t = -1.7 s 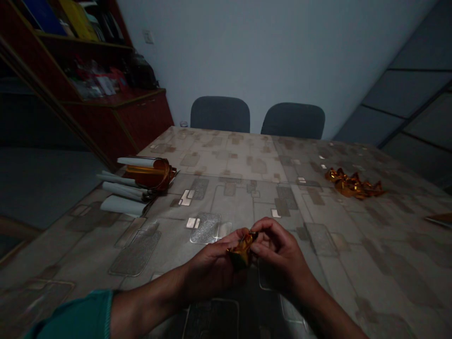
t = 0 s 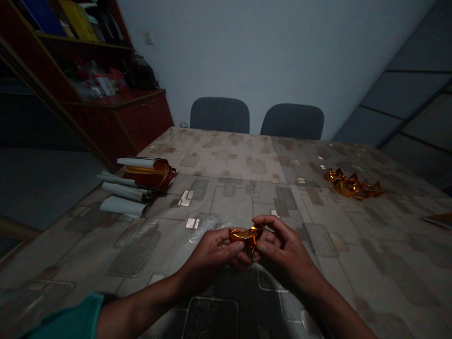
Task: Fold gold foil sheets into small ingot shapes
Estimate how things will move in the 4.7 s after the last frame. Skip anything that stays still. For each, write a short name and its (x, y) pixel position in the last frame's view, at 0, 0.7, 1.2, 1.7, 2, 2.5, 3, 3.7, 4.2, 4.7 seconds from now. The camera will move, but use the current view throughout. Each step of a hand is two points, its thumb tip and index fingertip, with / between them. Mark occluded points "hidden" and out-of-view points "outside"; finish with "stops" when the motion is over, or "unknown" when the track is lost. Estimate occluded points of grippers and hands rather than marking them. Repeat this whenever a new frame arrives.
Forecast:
folded gold foil ingot: (245, 235) (247, 236) (247, 236) (247, 236) (248, 234) (249, 236) (248, 235) (249, 235) (247, 244) (249, 256)
left hand: (247, 244)/(253, 237) (249, 248)/(255, 244) (247, 247)/(254, 247) (247, 247)/(254, 244) (248, 245)/(256, 243) (247, 244)/(260, 246) (248, 244)/(255, 245) (238, 226)/(249, 243) (244, 237)/(249, 239) (247, 256)/(257, 245)
right hand: (256, 245)/(253, 225) (248, 245)/(250, 228) (249, 245)/(249, 232) (252, 240)/(245, 226) (253, 235)/(250, 224) (247, 243)/(251, 233) (256, 237)/(256, 219) (256, 238)/(255, 229) (252, 245)/(250, 240) (251, 257)/(250, 248)

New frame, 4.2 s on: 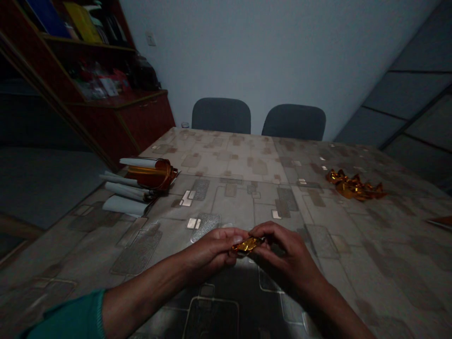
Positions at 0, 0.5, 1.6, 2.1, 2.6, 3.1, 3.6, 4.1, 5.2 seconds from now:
folded gold foil ingot: (248, 245) (250, 257) (246, 252) (247, 252) (245, 255) (245, 251) stops
left hand: (245, 238)/(250, 239) (248, 256)/(258, 246) (243, 241)/(255, 235) (244, 240)/(252, 236) (244, 244)/(253, 238) (243, 245)/(255, 236) (245, 243)/(241, 238) (247, 246)/(244, 239) (245, 242)/(254, 240)
right hand: (253, 246)/(251, 241) (252, 258)/(251, 248) (249, 254)/(240, 239) (250, 246)/(242, 241) (248, 246)/(243, 243) (253, 243)/(240, 236) (245, 250)/(249, 245) (248, 252)/(247, 235) (246, 258)/(246, 244)

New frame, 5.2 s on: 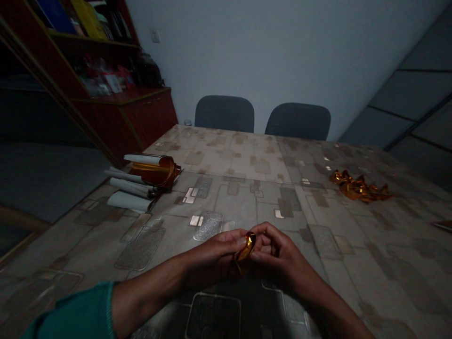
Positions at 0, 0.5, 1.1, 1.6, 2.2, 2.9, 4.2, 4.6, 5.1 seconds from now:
folded gold foil ingot: (245, 250) (247, 253) (245, 255) (245, 254) (252, 243) (251, 237) stops
left hand: (248, 241)/(257, 239) (249, 242)/(254, 242) (249, 257)/(251, 241) (251, 253)/(251, 240) (243, 254)/(247, 239) (241, 233)/(243, 234) (248, 247)/(245, 236) (241, 235)/(243, 222) (241, 235)/(249, 230)
right hand: (249, 256)/(249, 242) (251, 254)/(250, 244) (247, 258)/(247, 247) (248, 258)/(248, 243) (256, 245)/(258, 234) (255, 243)/(259, 238) (248, 248)/(249, 232) (254, 242)/(250, 223) (252, 243)/(248, 228)

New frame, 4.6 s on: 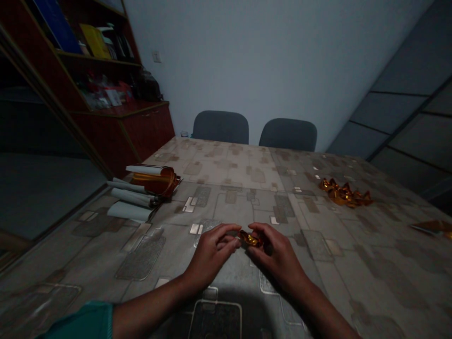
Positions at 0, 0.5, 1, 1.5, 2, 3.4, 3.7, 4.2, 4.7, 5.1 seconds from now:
folded gold foil ingot: (251, 240) (251, 242) (246, 241) (244, 240) (244, 243) (250, 230) (299, 210) (331, 194) (332, 193) hidden
left hand: (240, 240)/(242, 228) (239, 241)/(247, 236) (242, 236)/(243, 230) (240, 235)/(243, 229) (239, 236)/(244, 230) (236, 234)/(234, 215) (235, 241)/(239, 226) (236, 241)/(242, 228) (237, 240)/(243, 229) (238, 239)/(244, 240)
right hand: (252, 248)/(248, 229) (250, 249)/(246, 234) (248, 250)/(243, 248) (244, 252)/(240, 244) (242, 255)/(239, 250) (256, 237)/(254, 231) (302, 213)/(301, 209) (328, 197)/(331, 197) (326, 195)/(331, 193) (313, 193)/(311, 192)

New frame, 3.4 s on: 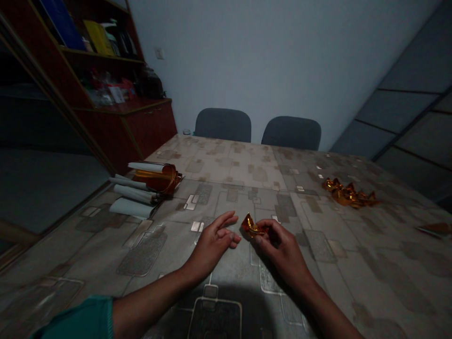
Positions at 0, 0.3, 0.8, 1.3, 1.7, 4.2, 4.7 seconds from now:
folded gold foil ingot: (251, 229) (301, 209) (335, 194) (335, 193) hidden (335, 197) (335, 197)
left hand: (237, 232)/(235, 213) (236, 239)/(241, 224) (237, 239)/(244, 227) (238, 238)/(244, 227) (239, 237)/(245, 239) unknown
right hand: (257, 236)/(255, 230) (304, 212)/(303, 208) (331, 197)/(334, 197) (330, 195)/(334, 193) (316, 193)/(313, 192) (264, 234)/(260, 237) (263, 234)/(259, 239)

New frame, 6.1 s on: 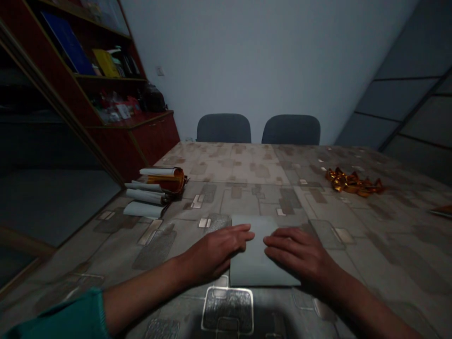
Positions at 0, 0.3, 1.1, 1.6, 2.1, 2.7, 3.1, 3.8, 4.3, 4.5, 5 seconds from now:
gold foil sheet with white back: (259, 250) (257, 263) (250, 254) (255, 249) (251, 254) (253, 250) stops
left hand: (234, 253)/(247, 255) (233, 277)/(244, 270) (231, 254)/(234, 253) (233, 258)/(240, 256) (229, 257)/(234, 261) (236, 258)/(230, 259) (231, 252)/(241, 239) (247, 319)/(259, 261) (245, 315)/(259, 260) (244, 319)/(259, 260) (246, 321)/(259, 260)
right hand: (278, 257)/(265, 254) (281, 286)/(264, 275) (273, 272)/(267, 277) (271, 265)/(267, 271) (283, 262)/(270, 265) (275, 251)/(272, 255) (273, 246)/(267, 233) (271, 245)/(271, 242) (272, 244)/(270, 246) stops

